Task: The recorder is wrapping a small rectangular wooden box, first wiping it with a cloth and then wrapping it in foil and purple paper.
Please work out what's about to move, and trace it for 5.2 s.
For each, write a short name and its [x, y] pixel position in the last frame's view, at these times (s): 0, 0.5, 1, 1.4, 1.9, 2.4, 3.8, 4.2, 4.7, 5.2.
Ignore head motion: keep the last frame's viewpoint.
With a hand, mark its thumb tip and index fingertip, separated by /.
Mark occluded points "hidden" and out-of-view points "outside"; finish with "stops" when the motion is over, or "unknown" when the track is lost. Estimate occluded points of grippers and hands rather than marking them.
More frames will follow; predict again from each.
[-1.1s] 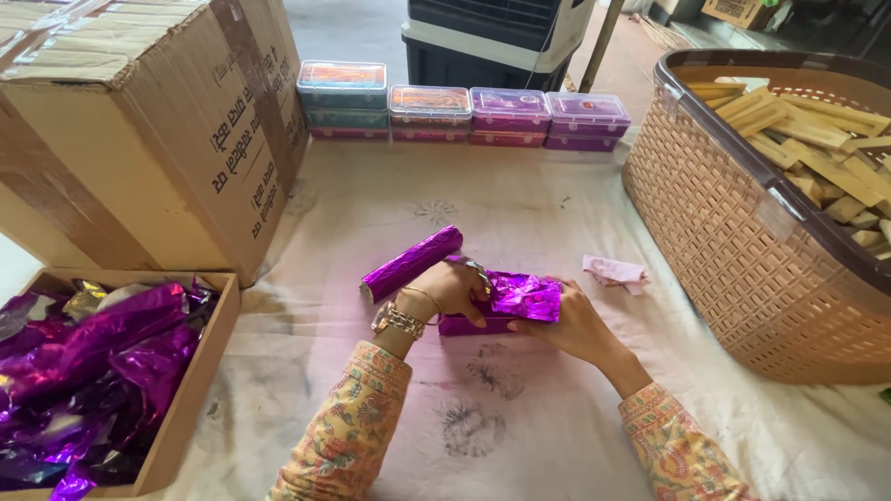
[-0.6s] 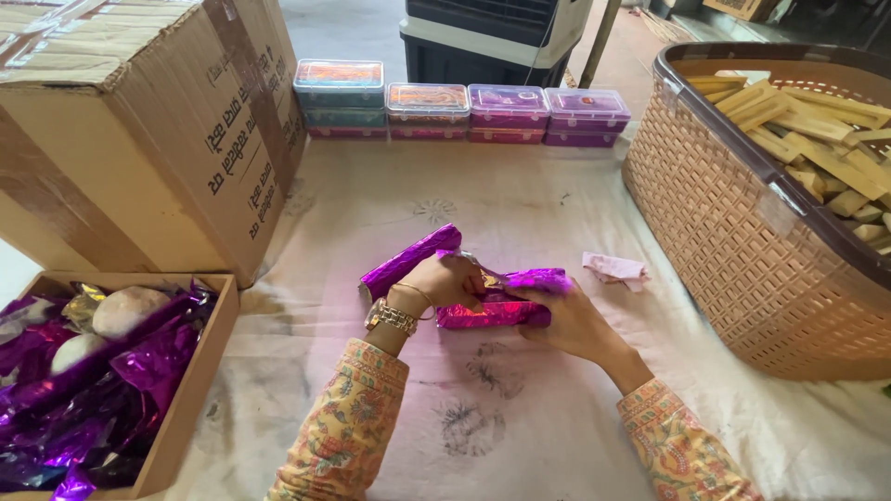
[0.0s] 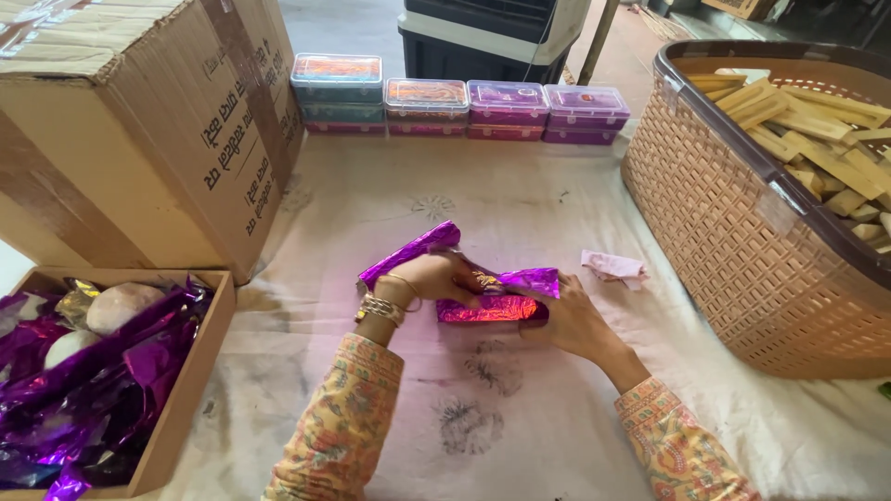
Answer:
left hand: [476, 308]/[478, 288] [463, 302]/[460, 290] [467, 291]/[459, 287] [477, 285]/[485, 227] [499, 287]/[499, 249] [499, 297]/[498, 278] [496, 287]/[503, 286] [492, 289]/[494, 276] [476, 284]/[483, 273] [474, 287]/[480, 272]
right hand: [521, 329]/[509, 283] [525, 332]/[530, 297] [522, 324]/[514, 288] [523, 326]/[516, 291] [522, 324]/[517, 291] [523, 325]/[515, 291] [527, 315]/[525, 260] [528, 309]/[528, 281] [531, 306]/[531, 267] [533, 310]/[529, 281]

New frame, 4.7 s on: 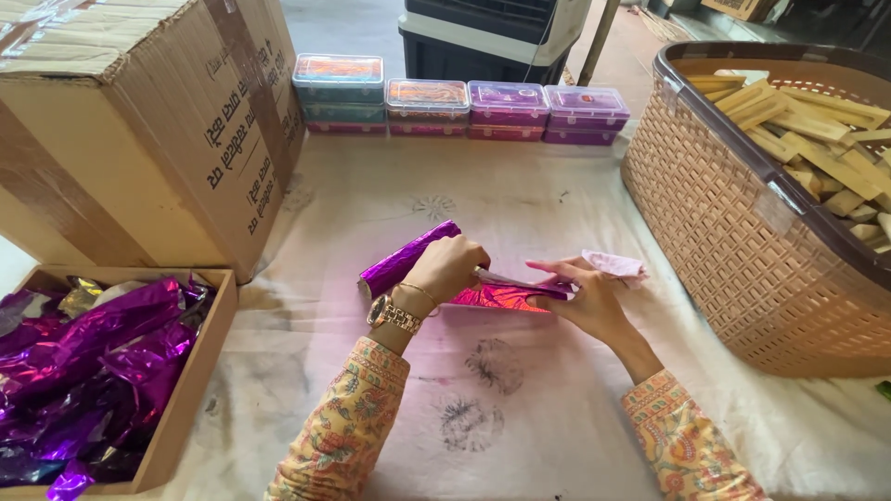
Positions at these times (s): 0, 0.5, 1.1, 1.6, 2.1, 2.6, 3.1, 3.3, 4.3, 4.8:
box wrapped in purple foil: [504, 294] [503, 292] [507, 292] [503, 298] [502, 295] [513, 288] [519, 286] [521, 286] [445, 253] [439, 266]
left hand: [477, 282]/[483, 271] [475, 285]/[480, 270] [484, 292]/[484, 273] [484, 295]/[479, 285] [485, 287]/[479, 284] [487, 268]/[483, 275] [500, 291]/[491, 278] [504, 298]/[489, 279] [438, 266]/[417, 249] [424, 275]/[422, 263]

